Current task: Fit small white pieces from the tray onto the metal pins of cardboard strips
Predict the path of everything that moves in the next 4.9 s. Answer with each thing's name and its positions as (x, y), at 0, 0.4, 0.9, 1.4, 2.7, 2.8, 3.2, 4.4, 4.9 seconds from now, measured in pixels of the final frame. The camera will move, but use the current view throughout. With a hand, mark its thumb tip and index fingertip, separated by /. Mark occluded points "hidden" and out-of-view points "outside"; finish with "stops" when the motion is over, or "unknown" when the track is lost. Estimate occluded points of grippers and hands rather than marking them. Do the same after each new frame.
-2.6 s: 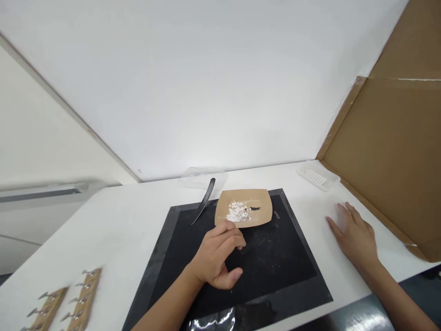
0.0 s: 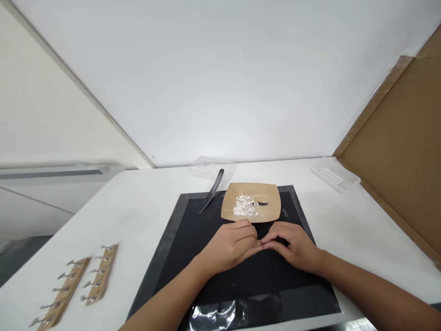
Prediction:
short cardboard strip with metal pins: (102, 274) (102, 274) (102, 274) (102, 274) (203, 255) (226, 260) (226, 253) stops
left hand: (263, 245)/(258, 250) (265, 247)/(258, 245) (254, 229)/(251, 234) (110, 284)/(78, 297) (190, 280)/(186, 280) (216, 277)/(214, 278) (189, 289)/(190, 273) outside outside/(98, 306)
right hand: (266, 245)/(263, 245) (269, 240)/(271, 243) (269, 240)/(274, 243) (271, 241)/(275, 246) (272, 241)/(276, 244) stops

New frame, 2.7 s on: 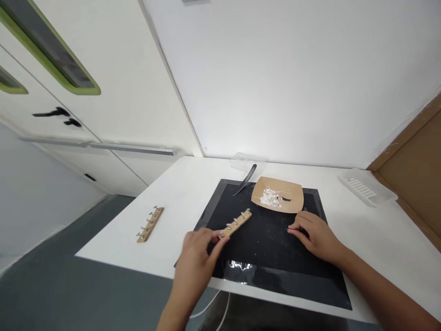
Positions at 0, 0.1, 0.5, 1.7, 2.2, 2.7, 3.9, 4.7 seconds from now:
short cardboard strip with metal pins: (236, 223) (251, 233) (252, 227) (252, 227) (252, 227) (252, 227) (281, 230) (280, 230)
left hand: (226, 236)/(221, 238) (243, 242)/(240, 244) (225, 242)/(226, 232) (170, 281)/(175, 260) (178, 263)/(167, 237) unknown
right hand: (292, 229)/(294, 233) (293, 226)/(295, 230) (295, 226)/(295, 229) (296, 226)/(296, 229) (294, 228)/(296, 232) (293, 229)/(295, 233) (293, 232)/(290, 225) (289, 232)/(287, 230)

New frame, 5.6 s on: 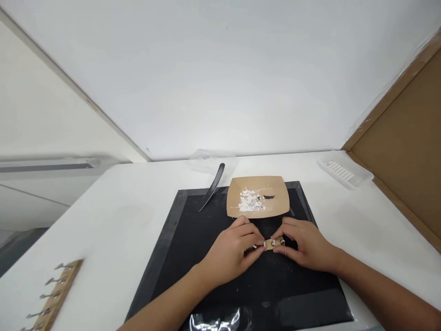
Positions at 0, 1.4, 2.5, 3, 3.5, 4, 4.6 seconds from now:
left hand: (264, 246)/(266, 248) (264, 246)/(266, 249) (257, 247)/(252, 248) (253, 245)/(252, 249) (256, 249)/(255, 250) stops

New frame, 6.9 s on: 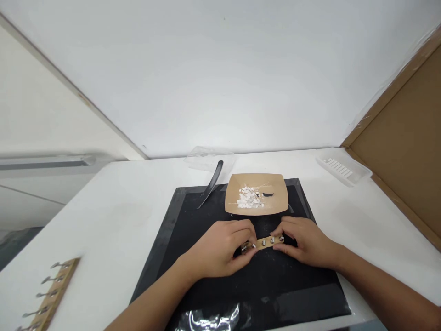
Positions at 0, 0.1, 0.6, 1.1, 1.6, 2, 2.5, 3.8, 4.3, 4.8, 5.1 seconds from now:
left hand: (254, 249)/(255, 248) (255, 255)/(254, 247) (242, 251)/(247, 250) (237, 253)/(252, 252) (240, 253)/(253, 256) (240, 254)/(251, 257) (245, 252)/(250, 253) (243, 253)/(251, 249) (240, 250)/(249, 254) (238, 250)/(247, 254) (235, 250)/(245, 253)

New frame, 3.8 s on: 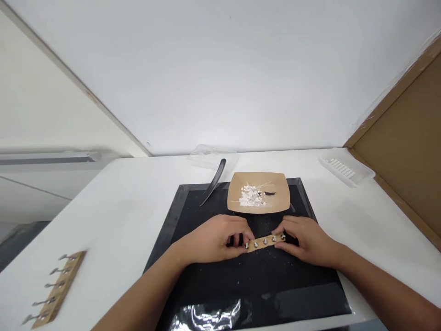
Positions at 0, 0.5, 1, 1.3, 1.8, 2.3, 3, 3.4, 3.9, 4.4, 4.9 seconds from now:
left hand: (244, 250)/(252, 247) (241, 247)/(250, 251) (239, 247)/(249, 251) (236, 247)/(246, 251) (236, 246)/(247, 250) (239, 247)/(248, 250) (257, 246)/(256, 246) (256, 242)/(257, 244) (259, 243)/(261, 239) (259, 242)/(259, 241) (261, 250)/(261, 243)
right hand: (277, 245)/(275, 237) (276, 245)/(276, 237) (277, 245)/(275, 237) (276, 244)/(276, 237) (276, 244)/(276, 237) (277, 245)/(276, 237) (277, 245)/(276, 237) (277, 245)/(275, 237) (277, 245)/(276, 238) (277, 248)/(275, 232) (299, 211)/(292, 203)

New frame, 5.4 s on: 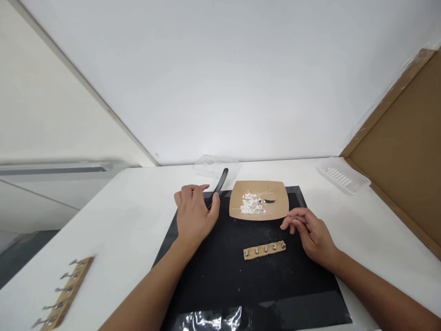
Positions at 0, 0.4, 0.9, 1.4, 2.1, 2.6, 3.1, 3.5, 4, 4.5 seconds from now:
curved black nail file: (218, 189) (216, 189) (208, 184) (234, 192) (260, 207) (265, 221) (264, 221) (263, 215) (253, 205) (239, 193)
small clear nail tip: (284, 221) (284, 219) (288, 211) (287, 211) (285, 223) (272, 245) (271, 245) (269, 241) (263, 230) (249, 210)
left hand: (215, 194)/(210, 188) (216, 197)/(211, 195) (211, 193)/(206, 192) (229, 204)/(228, 197) (247, 225)/(253, 215) (262, 240)/(271, 234) (263, 244)/(270, 240) (261, 241)/(268, 238) (257, 232)/(262, 232) (244, 216)/(251, 211)
right hand: (296, 218)/(289, 217) (292, 219)/(285, 220) (292, 213)/(287, 213) (291, 213)/(287, 213) (289, 225)/(289, 226) (279, 244)/(283, 250) (276, 243)/(284, 251) (271, 241)/(277, 240) (267, 233)/(267, 235) (255, 208)/(259, 213)

